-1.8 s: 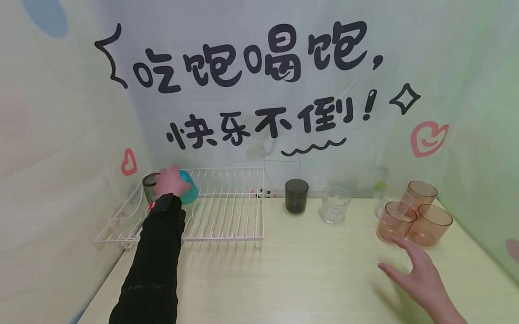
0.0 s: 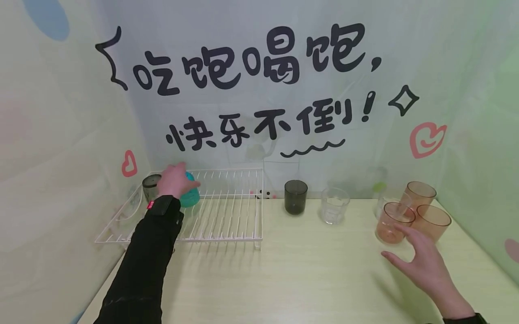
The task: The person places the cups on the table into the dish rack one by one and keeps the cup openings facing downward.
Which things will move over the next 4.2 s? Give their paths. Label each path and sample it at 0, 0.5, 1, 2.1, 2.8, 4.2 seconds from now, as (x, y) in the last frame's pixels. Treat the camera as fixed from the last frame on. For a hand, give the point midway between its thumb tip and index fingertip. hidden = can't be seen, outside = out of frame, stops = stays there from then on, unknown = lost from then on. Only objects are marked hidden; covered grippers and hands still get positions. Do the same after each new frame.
left hand: (192, 174) (195, 177) (200, 180) (213, 190) (219, 198) (235, 209)
right hand: (378, 236) (380, 234) (382, 229) (381, 220) (378, 219) (376, 218)

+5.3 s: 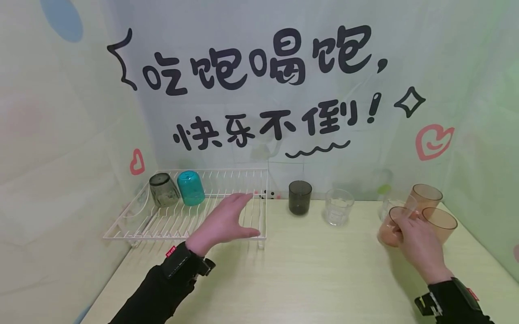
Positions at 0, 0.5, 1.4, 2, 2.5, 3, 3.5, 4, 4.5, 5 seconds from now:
translucent pink cup: (397, 227) (389, 222) (367, 213) (357, 211) (348, 207) (341, 205) (334, 203) (326, 201) (318, 203) (313, 206)
left hand: (254, 210) (257, 210) (261, 208) (264, 206) (267, 204) (273, 204) (278, 204) (282, 204) (286, 205) (288, 205)
right hand: (386, 226) (379, 223) (362, 217) (354, 214) (347, 212) (341, 210) (335, 208) (330, 208) (326, 209) (322, 211)

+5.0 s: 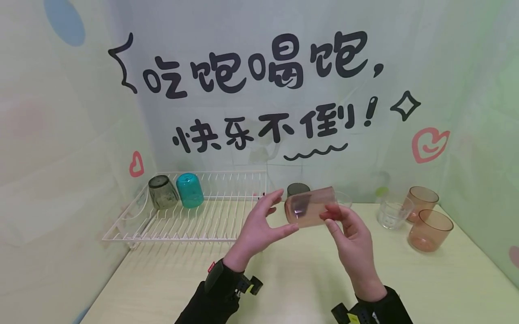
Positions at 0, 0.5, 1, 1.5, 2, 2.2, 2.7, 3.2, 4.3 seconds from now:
translucent pink cup: (311, 207) (308, 208) (307, 209) (306, 210) (306, 212) (304, 211) (301, 210) (295, 208) (281, 204)
left hand: (287, 207) (290, 206) (289, 206) (288, 207) (288, 206) (286, 206) (284, 204) (278, 202) (264, 199)
right hand: (320, 212) (318, 213) (316, 214) (315, 215) (315, 216) (315, 216) (315, 218) (317, 219) (330, 222)

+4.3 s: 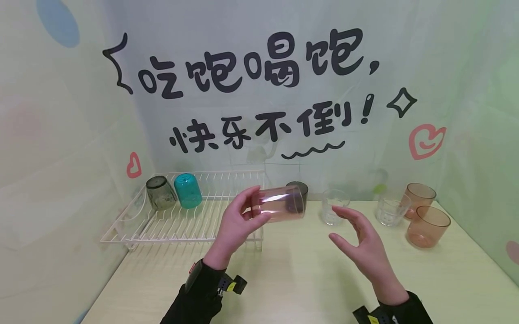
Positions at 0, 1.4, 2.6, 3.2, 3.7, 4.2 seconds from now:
translucent pink cup: (278, 203) (258, 203) (240, 186) (234, 180) (229, 177) (225, 179)
left hand: (261, 198) (245, 197) (229, 179) (223, 171) (220, 168) (219, 169)
right hand: (327, 220) (346, 222) (357, 226) (360, 231) (363, 233) (366, 235)

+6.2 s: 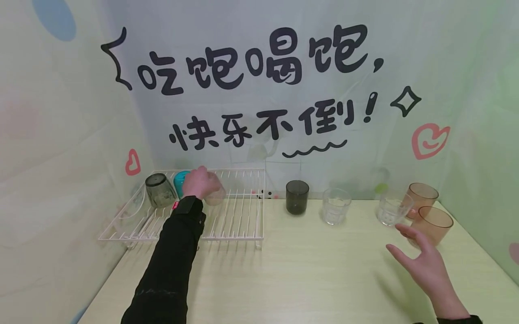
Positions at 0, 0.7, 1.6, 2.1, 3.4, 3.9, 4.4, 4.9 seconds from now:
left hand: (210, 180) (213, 178) (214, 173) (215, 174) (229, 184) (234, 193) (237, 198) (241, 205)
right hand: (384, 232) (389, 232) (386, 233) (386, 231) (386, 226) (390, 223) (395, 222) (399, 221)

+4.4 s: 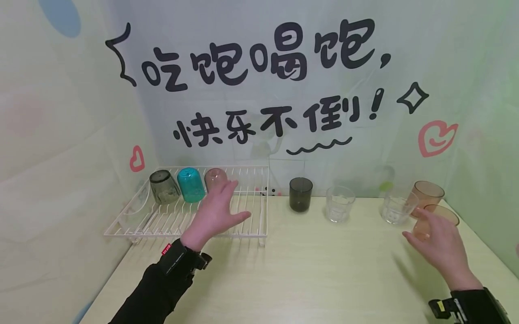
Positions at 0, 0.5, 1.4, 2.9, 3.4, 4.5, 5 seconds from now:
translucent pink cup: (436, 225) (436, 225) (436, 225) (434, 227) (428, 228) (401, 213) (385, 207)
left hand: (241, 195) (245, 202) (255, 207) (260, 212) (262, 210) (265, 205) unknown
right hand: (400, 220) (404, 219) (412, 218) (419, 226) (412, 225) (389, 214) (377, 208)

